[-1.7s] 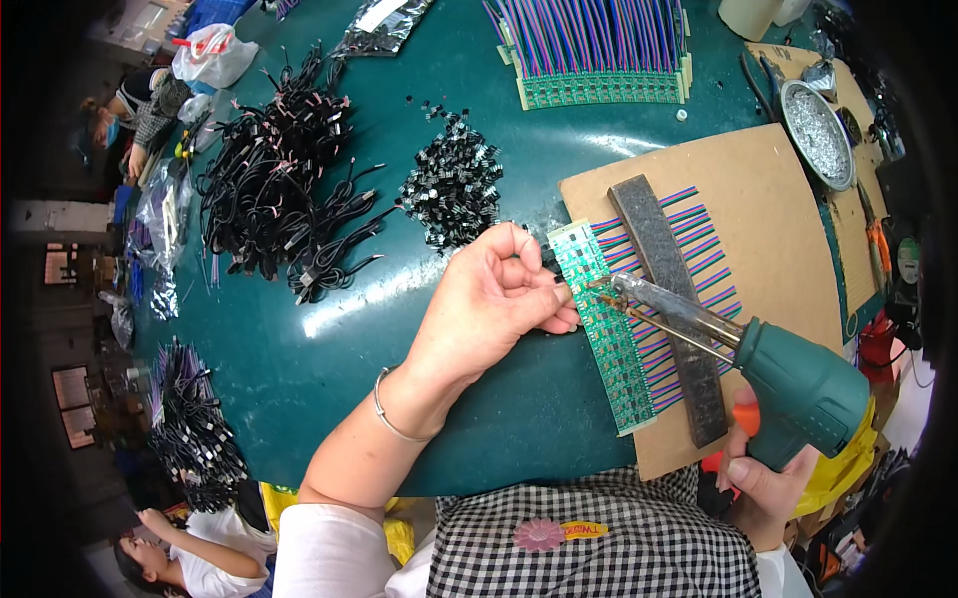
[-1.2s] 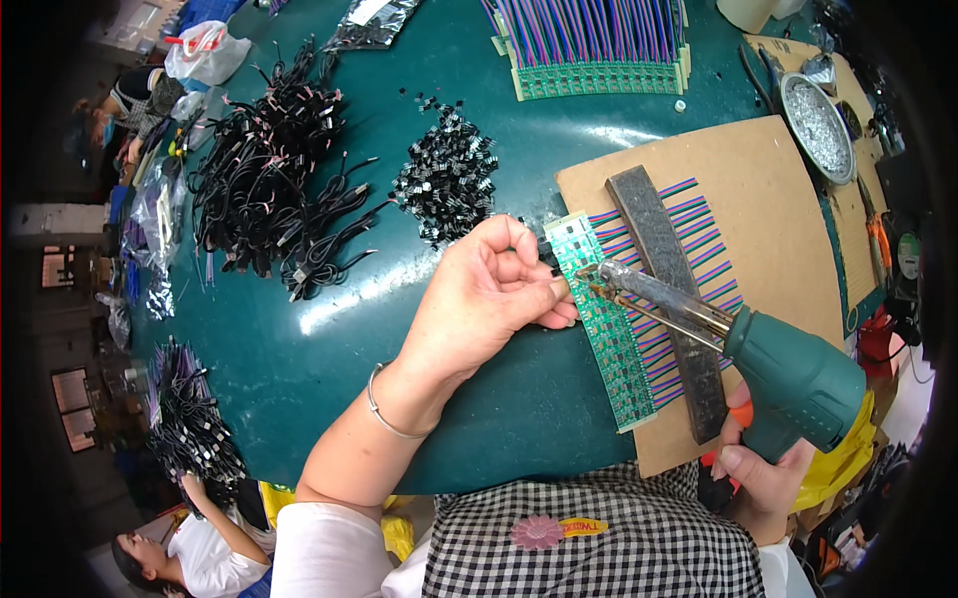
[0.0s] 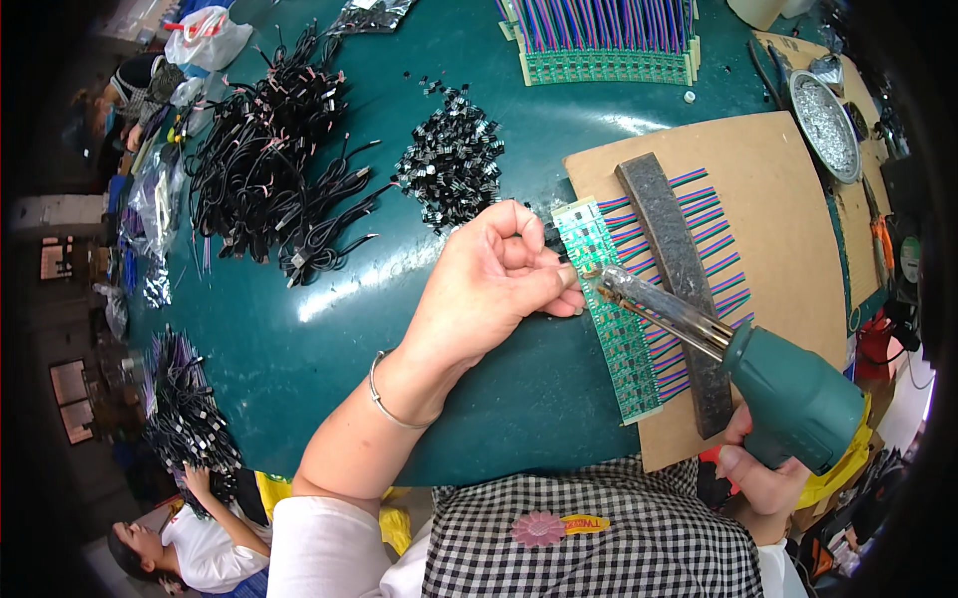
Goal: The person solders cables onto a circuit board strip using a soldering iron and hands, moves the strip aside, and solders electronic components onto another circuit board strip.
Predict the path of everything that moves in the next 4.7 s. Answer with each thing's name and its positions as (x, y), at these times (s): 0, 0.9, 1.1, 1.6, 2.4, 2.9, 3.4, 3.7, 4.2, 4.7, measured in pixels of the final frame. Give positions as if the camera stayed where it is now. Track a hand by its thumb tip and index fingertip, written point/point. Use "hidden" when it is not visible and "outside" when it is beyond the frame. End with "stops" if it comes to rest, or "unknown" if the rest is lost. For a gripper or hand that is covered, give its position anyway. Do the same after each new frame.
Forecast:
green soldering gun: (769, 380) (826, 354) (824, 346) (820, 348) (811, 361) (790, 372) (772, 375) (773, 374) (765, 381) (779, 375)
small black electronic component: hidden hidden hidden (438, 248) (572, 291) (577, 286) stops
left hand: (567, 271)/(535, 250) (487, 228)/(487, 224) (425, 224)/(407, 215) (427, 252)/(416, 243) (568, 296)/(575, 281) (572, 282)/(543, 257) (574, 287)/(543, 265) stops
right hand: (712, 463)/(746, 394) (773, 447)/(793, 366) (778, 432)/(802, 352) (775, 435)/(796, 357) (761, 446)/(783, 378) (743, 457)/(771, 382) (725, 465)/(744, 393) (724, 459)/(739, 394) (721, 463)/(751, 404) (727, 462)/(753, 386)

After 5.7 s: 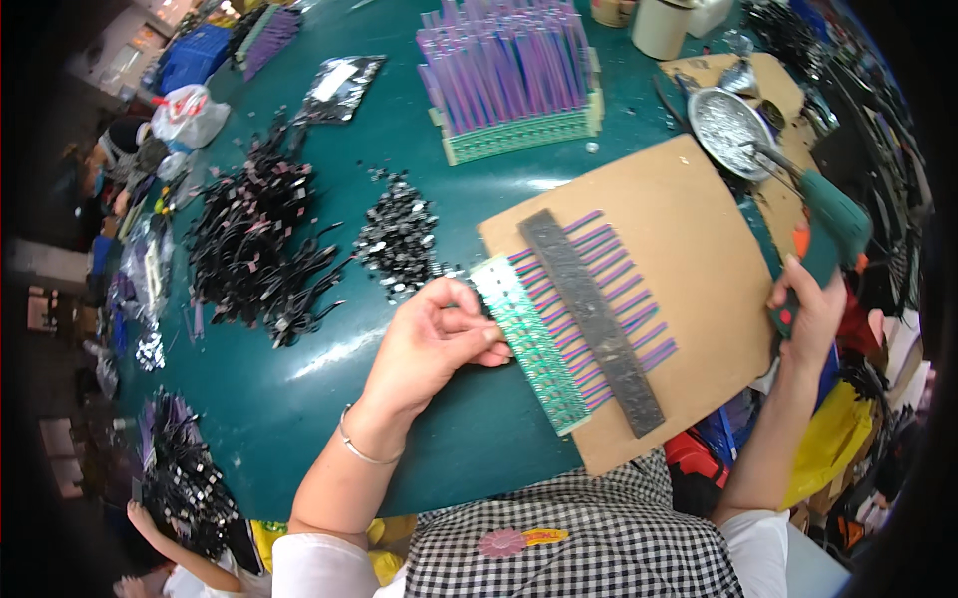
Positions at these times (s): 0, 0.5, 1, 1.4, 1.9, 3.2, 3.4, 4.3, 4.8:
green soldering gun: (829, 214) (835, 288) (801, 304) (801, 325) (743, 361) (701, 380) (700, 380) (702, 376) (720, 380)
small black electronic component: hidden hidden (413, 300) (392, 300) (505, 347) (516, 338) stops
left hand: (493, 329)/(476, 312) (361, 304)/(359, 299) (405, 303)/(392, 290) (382, 302)/(373, 308) (497, 353)/(510, 340) (510, 336)/(482, 321) stops
right hand: (794, 259)/(801, 231) (791, 368)/(803, 302) (755, 392)/(765, 320) (751, 415)/(767, 343) (705, 444)/(724, 376) (669, 462)/(675, 405) (667, 463)/(675, 409) (670, 458)/(678, 403) (679, 462)/(697, 402)

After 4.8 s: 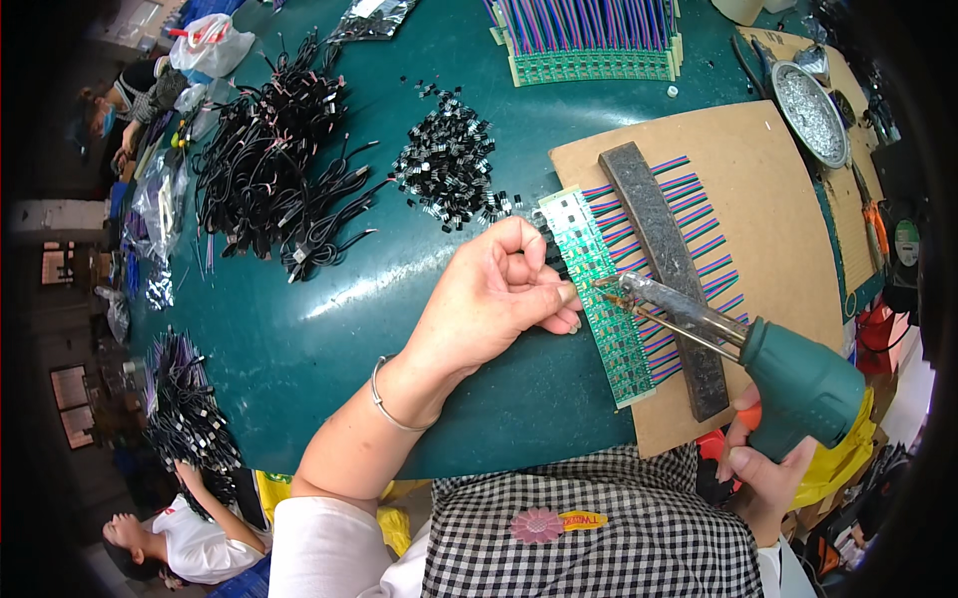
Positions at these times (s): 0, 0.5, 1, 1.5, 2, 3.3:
green soldering gun: (780, 371) (761, 374) (834, 342) (894, 224) (884, 278) (826, 300)
left hand: (568, 287)/(537, 266) (569, 286)/(536, 268) (563, 285)/(533, 267) (552, 289)/(523, 273) (546, 287)/(523, 273) (423, 250)/(413, 242)
right hand: (729, 455)/(752, 390) (717, 458)/(734, 391) (784, 429)/(799, 354) (863, 268)/(865, 237) (846, 331)/(855, 287) (778, 376)/(806, 310)

